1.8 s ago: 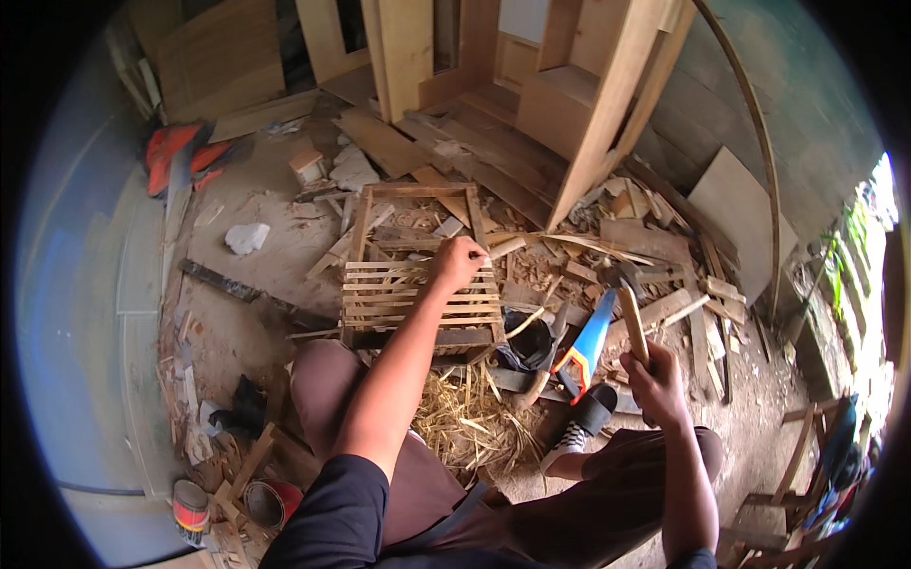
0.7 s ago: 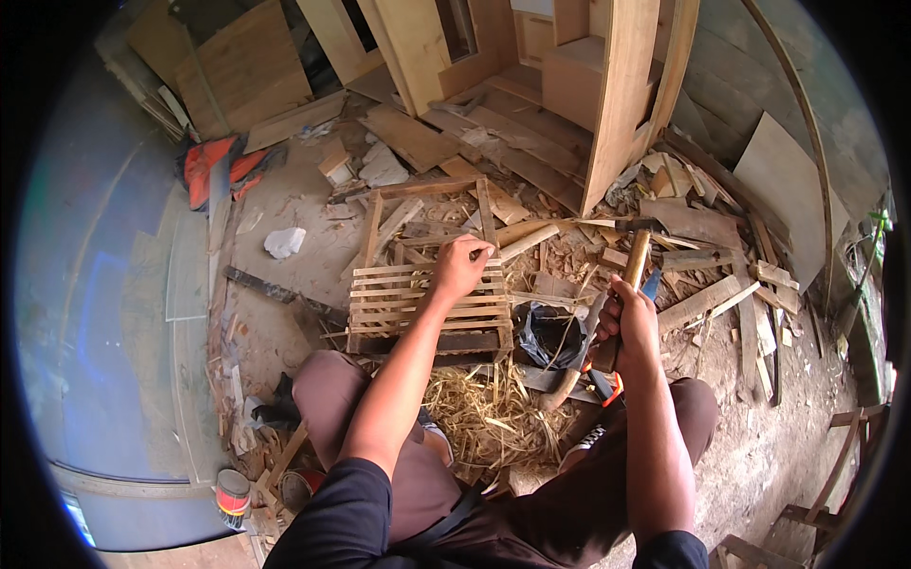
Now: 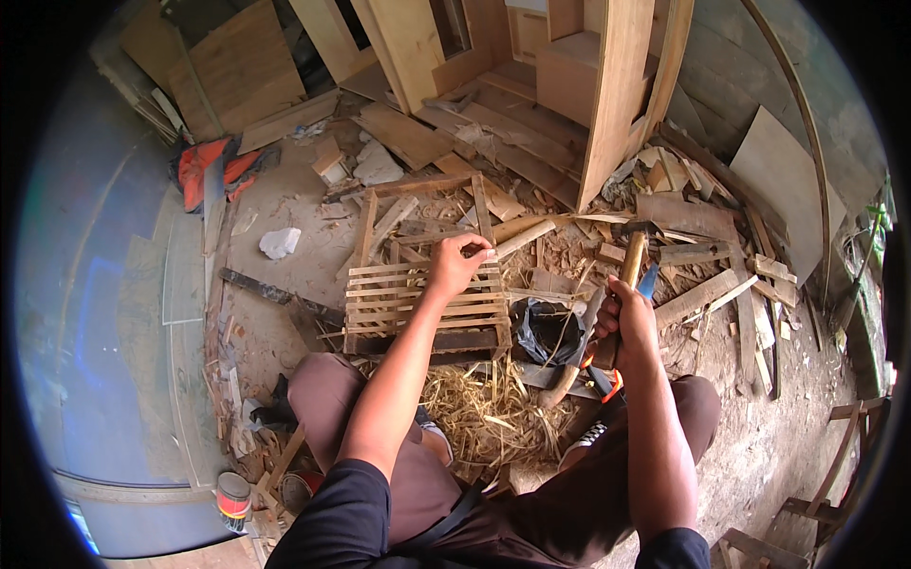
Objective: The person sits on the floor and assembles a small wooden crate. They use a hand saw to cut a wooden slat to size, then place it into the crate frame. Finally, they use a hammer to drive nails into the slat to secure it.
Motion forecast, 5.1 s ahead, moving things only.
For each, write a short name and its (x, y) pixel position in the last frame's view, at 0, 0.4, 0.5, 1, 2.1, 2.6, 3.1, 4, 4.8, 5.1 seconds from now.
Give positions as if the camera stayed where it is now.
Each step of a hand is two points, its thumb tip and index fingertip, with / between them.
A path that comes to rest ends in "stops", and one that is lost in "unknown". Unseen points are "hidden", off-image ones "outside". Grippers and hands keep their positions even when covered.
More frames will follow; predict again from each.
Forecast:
claw hammer with wooden handle: (631, 269) (629, 269) (629, 270) (627, 272) (531, 265) (512, 269) (515, 268) stops
right hand: (611, 277)/(611, 289) (609, 279)/(611, 291) (610, 279)/(611, 291) (607, 282)/(609, 294) (540, 305)/(542, 263) (527, 308)/(526, 265) (529, 307)/(528, 261) (531, 297)/(531, 259) stops

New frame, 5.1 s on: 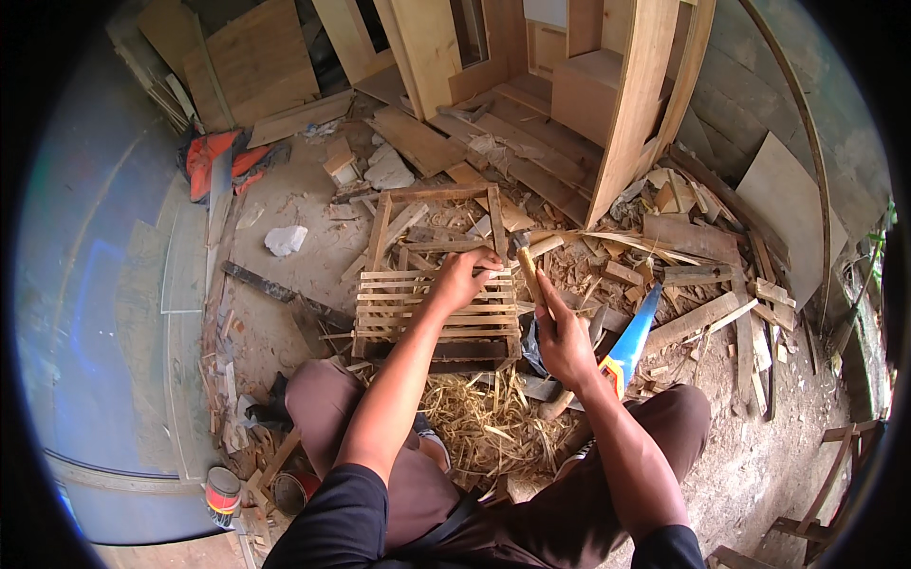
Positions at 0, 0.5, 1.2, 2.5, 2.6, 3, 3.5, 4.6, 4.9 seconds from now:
claw hammer with wooden handle: (530, 275) (526, 276) (523, 281) (526, 271) (529, 268) (527, 273) (525, 275) (526, 285) (570, 275)
right hand: (542, 311)/(543, 273) (539, 313)/(539, 275) (537, 320)/(536, 282) (537, 315)/(540, 272) (539, 314)/(541, 269) (540, 319)/(543, 273) (538, 318)/(539, 274) (547, 316)/(547, 279) (571, 299)/(578, 270)

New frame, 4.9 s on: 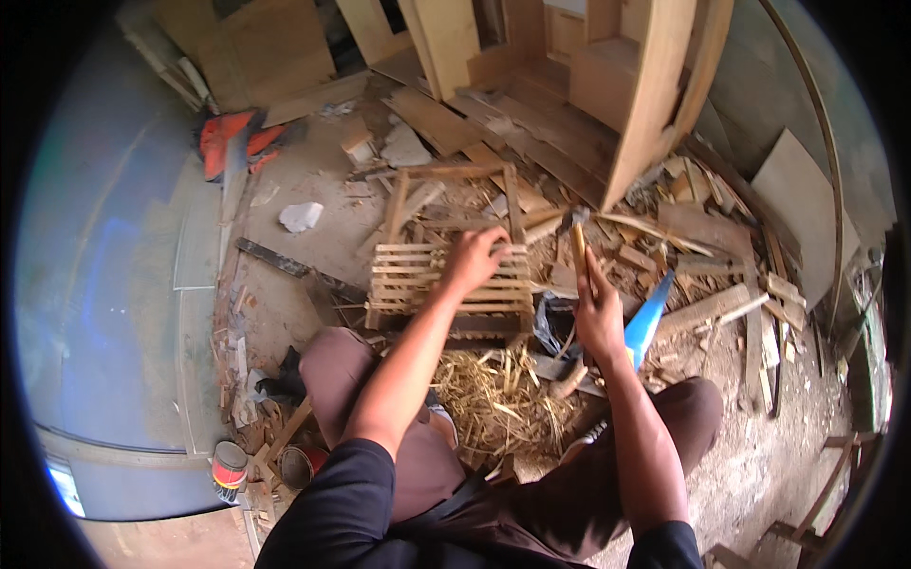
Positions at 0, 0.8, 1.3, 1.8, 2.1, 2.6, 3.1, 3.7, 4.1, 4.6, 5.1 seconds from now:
claw hammer with wooden handle: (579, 256) (678, 291) (646, 292) stops
left hand: (504, 253)/(502, 242) (557, 351)/(558, 348) (540, 340)/(540, 332) (532, 345)/(533, 343) (529, 339)/(529, 341) (533, 342)/(530, 341) (555, 342)/(564, 329) (556, 337)/(558, 336) (552, 335)/(551, 334) (545, 334)/(542, 330) (544, 336)/(543, 333)
right hand: (580, 280)/(587, 252) (671, 298)/(684, 287) (639, 302)/(652, 291) (632, 305)/(643, 297) stops

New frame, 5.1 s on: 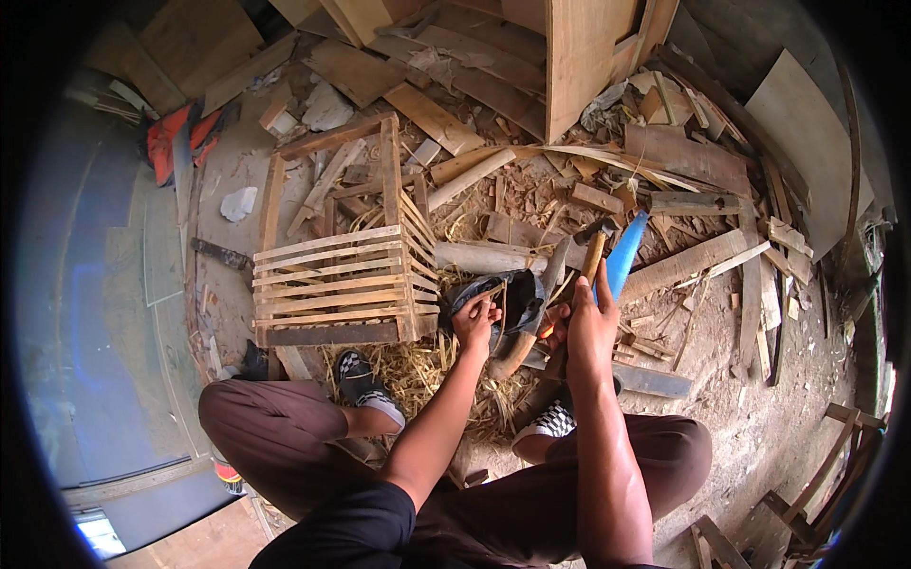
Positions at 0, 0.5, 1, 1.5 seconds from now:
claw hammer with wooden handle: (592, 262) (591, 261) (593, 256) (562, 239)
left hand: (489, 299)/(489, 293) (490, 296)/(491, 295) (525, 336)/(526, 330) (281, 249)/(292, 235)
right hand: (581, 279)/(599, 260) (580, 277)/(599, 259) (580, 266)/(598, 246) (558, 252)/(571, 222)

